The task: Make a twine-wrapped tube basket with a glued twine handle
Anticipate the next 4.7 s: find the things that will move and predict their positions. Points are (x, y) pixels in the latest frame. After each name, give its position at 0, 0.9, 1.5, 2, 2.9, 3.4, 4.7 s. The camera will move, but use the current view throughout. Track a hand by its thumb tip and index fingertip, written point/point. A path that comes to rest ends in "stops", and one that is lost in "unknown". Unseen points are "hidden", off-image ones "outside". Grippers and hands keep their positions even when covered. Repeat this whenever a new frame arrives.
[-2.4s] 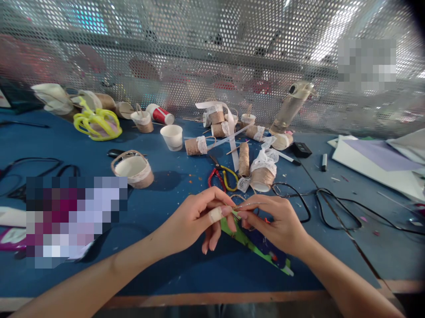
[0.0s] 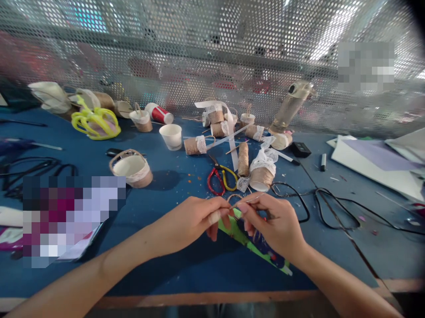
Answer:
thin wire with jute twine wrapped around it: (234, 207) (237, 206) (239, 211) (238, 216) stops
left hand: (225, 212)/(232, 220) (222, 214)/(229, 210) (235, 214)/(239, 225) (232, 224)/(237, 221) (228, 221)/(232, 218) (238, 224)/(233, 234) (236, 224)/(231, 226)
right hand: (240, 206)/(239, 214) (243, 210)/(241, 214) (243, 213)/(240, 216) (246, 217)/(241, 217) (244, 218)/(241, 219) (243, 217)/(241, 220) (240, 220)/(242, 220)

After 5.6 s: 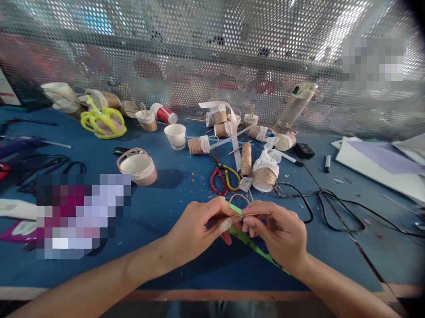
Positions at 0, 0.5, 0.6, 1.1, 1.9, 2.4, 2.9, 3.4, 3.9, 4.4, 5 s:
left hand: (237, 222)/(236, 224) (240, 224)/(243, 237) (239, 226)/(240, 235) (233, 226)/(238, 222) (231, 224)/(239, 221) (241, 222)/(241, 236) (240, 221)/(239, 235) (244, 220)/(233, 226) (235, 223)/(239, 224) (241, 224)/(235, 229) (241, 231)/(240, 240)

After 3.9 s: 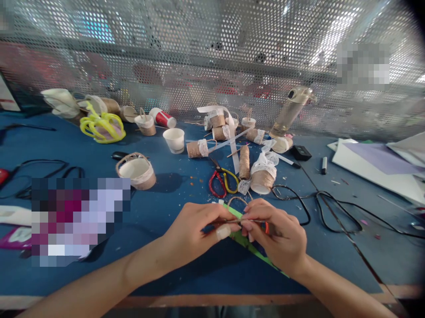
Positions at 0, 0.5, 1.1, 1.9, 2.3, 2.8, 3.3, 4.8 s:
left hand: (233, 226)/(236, 227) (238, 227)/(232, 232) (238, 234)/(238, 243) (235, 228)/(238, 230) (241, 231)/(232, 237) (227, 233)/(236, 230) (235, 228)/(236, 233) (229, 224)/(236, 225)

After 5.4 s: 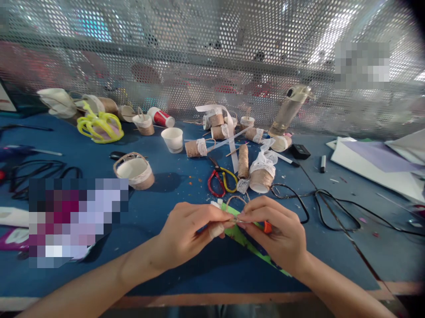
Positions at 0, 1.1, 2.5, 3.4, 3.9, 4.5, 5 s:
left hand: (226, 222)/(231, 223) (228, 223)/(232, 222) (227, 216)/(237, 215) (223, 224)/(230, 218) (232, 223)/(233, 238) (228, 221)/(233, 220) (232, 228)/(233, 237)
right hand: (243, 221)/(240, 225) (242, 230)/(239, 233) (241, 226)/(248, 230) (243, 222)/(251, 232) (241, 226)/(247, 232) (240, 223)/(240, 224) (241, 225)/(242, 225)

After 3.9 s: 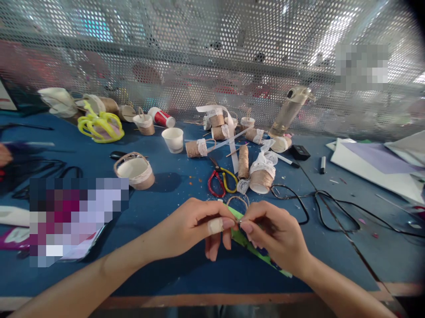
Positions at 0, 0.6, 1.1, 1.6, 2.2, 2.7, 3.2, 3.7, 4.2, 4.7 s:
thin wire with jute twine wrapped around it: (237, 222) (236, 222) (240, 226) (238, 222) (239, 226) (237, 229) (237, 222) (241, 227) (237, 234) (241, 233)
left hand: (232, 223)/(233, 239) (228, 222)/(233, 220) (232, 229)/(233, 237) (233, 226)/(233, 226) (226, 230)/(236, 229) (231, 230)/(234, 247) (226, 222)/(232, 220) (234, 230)/(240, 233) (236, 236)/(229, 255) (239, 236)/(236, 248)
right hand: (241, 227)/(247, 232) (240, 223)/(240, 224) (241, 225)/(242, 225) (242, 222)/(240, 224) (243, 228)/(243, 230) (241, 229)/(240, 231) (242, 227)/(242, 227) (245, 231)/(246, 233) (244, 242)/(244, 246) (247, 236)/(245, 238)

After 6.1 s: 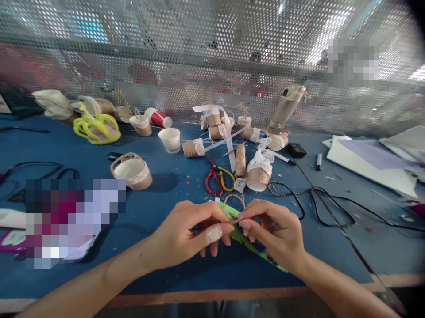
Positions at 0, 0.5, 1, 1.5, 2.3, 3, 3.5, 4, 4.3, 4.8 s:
thin wire with jute twine wrapped around it: (236, 222) (234, 219) (235, 225) (236, 224) (234, 219) (233, 227) (216, 222) (214, 220) (216, 227) (217, 230)
left hand: (228, 229)/(229, 237) (224, 225)/(229, 225) (234, 229)/(227, 239) (228, 231)/(230, 231) (230, 220)/(230, 231) (229, 231)/(229, 236) (211, 227)/(212, 227) (207, 225)/(208, 223) (214, 233)/(211, 231) (217, 241)/(210, 237)
right hand: (241, 225)/(241, 223) (239, 225)/(237, 224) (239, 226)/(236, 223) (238, 227)/(238, 223) (239, 221)/(234, 221) (241, 230)/(233, 233) (231, 232)/(213, 229) (232, 231)/(213, 224) (228, 227)/(218, 231) (229, 231)/(220, 234)

